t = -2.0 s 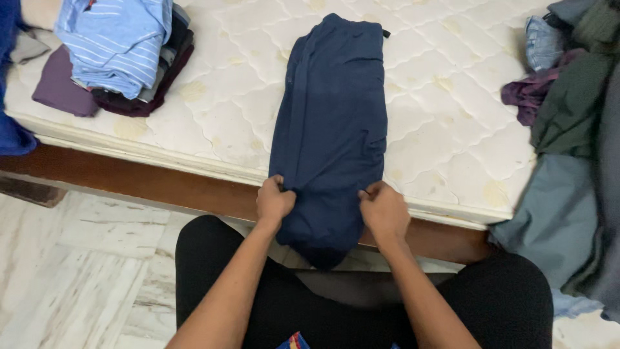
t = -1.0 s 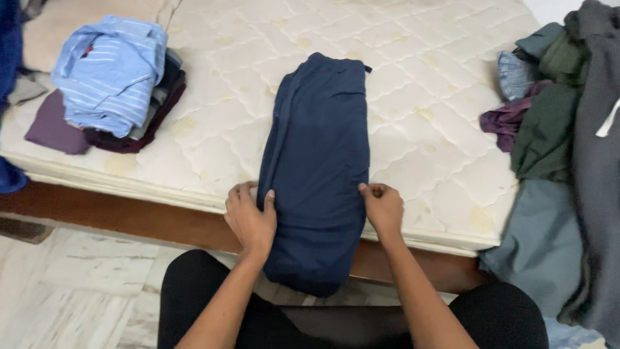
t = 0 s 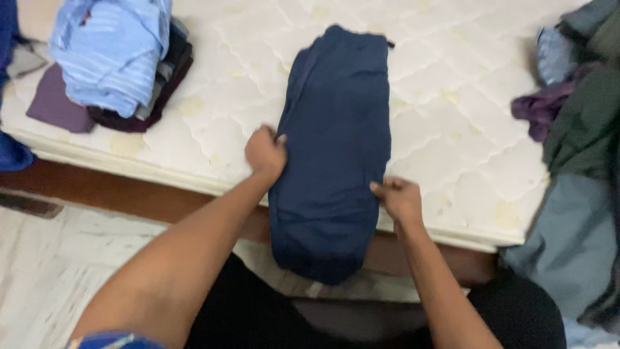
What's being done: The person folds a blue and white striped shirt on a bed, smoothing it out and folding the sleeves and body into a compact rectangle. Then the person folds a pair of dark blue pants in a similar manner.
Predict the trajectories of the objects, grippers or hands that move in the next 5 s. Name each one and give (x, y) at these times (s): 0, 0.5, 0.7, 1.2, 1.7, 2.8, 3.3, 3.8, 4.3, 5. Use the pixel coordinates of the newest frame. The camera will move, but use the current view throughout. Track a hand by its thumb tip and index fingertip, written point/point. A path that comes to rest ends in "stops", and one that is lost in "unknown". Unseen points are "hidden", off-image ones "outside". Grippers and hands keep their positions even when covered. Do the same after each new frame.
dark blue pants: (334, 153) (327, 158) (325, 162) (321, 148) (317, 130) (326, 152) (326, 165) (321, 168) (322, 160) (327, 164)
left hand: (282, 137)/(271, 136) (281, 156)/(272, 159) (269, 156)/(264, 164) (284, 143)/(263, 147) (275, 139)/(266, 145) (285, 167)/(271, 155) (279, 205)/(272, 208) (271, 212)/(271, 219) (291, 249)/(281, 229) (275, 150)/(261, 137)
right hand: (373, 184)/(378, 188) (364, 202)/(372, 197) (369, 205)/(384, 197) (324, 100)/(315, 98) (295, 55)/(286, 49) (325, 194)/(328, 161) (363, 208)/(377, 211) (357, 227)/(364, 233) (340, 252)/(355, 232) (396, 155)/(391, 154)

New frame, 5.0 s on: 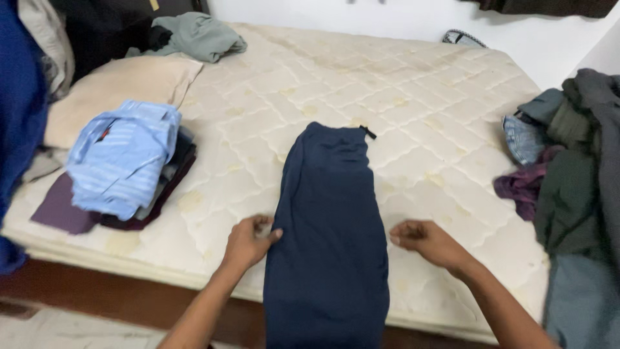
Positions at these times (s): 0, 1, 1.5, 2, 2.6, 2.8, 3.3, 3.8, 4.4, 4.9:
dark blue pants: (329, 247) (345, 168) (337, 180) (330, 189) (331, 215) (331, 216) (328, 216) (324, 251) (327, 207) (329, 192)
left hand: (280, 234)/(267, 221) (320, 94)/(301, 91) (308, 136)/(298, 140) (306, 192)/(303, 193) (286, 255)/(279, 257) (292, 281)/(287, 278) (299, 323)/(271, 268) outside/(312, 319) (261, 230)/(280, 234) (286, 265)/(274, 230)
right hand: (395, 239)/(391, 238) (361, 95)/(378, 67) (366, 127)/(382, 129) (360, 205)/(381, 190) (367, 261)/(382, 243) (356, 274)/(384, 246) (344, 313)/(350, 262) (360, 332)/(347, 328) (393, 234)/(375, 233) (352, 266)/(342, 263)

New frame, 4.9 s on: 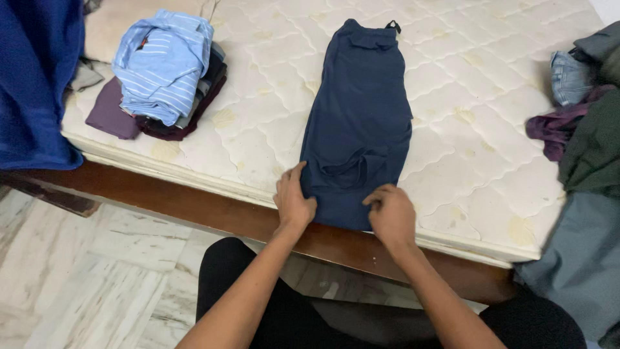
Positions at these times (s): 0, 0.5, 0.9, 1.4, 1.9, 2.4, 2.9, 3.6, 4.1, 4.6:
dark blue pants: (359, 131) (358, 121) (357, 125) (357, 123) (369, 148) (362, 127) stops
left hand: (312, 200)/(302, 167) (332, 173)/(321, 147) (289, 187)/(317, 172) (287, 192)/(318, 173) (310, 227)/(337, 204) (323, 175)/(316, 175) (315, 172)/(301, 146) (330, 167)/(340, 150) (305, 177)/(333, 152) (313, 185)/(330, 154)
right hand: (377, 204)/(368, 201) (345, 193)/(344, 164) (391, 198)/(366, 171) (394, 207)/(364, 178) (422, 233)/(402, 207) (397, 167)/(407, 188) (377, 161)/(388, 142) (348, 178)/(349, 155) (412, 183)/(382, 157) (420, 191)/(388, 163)

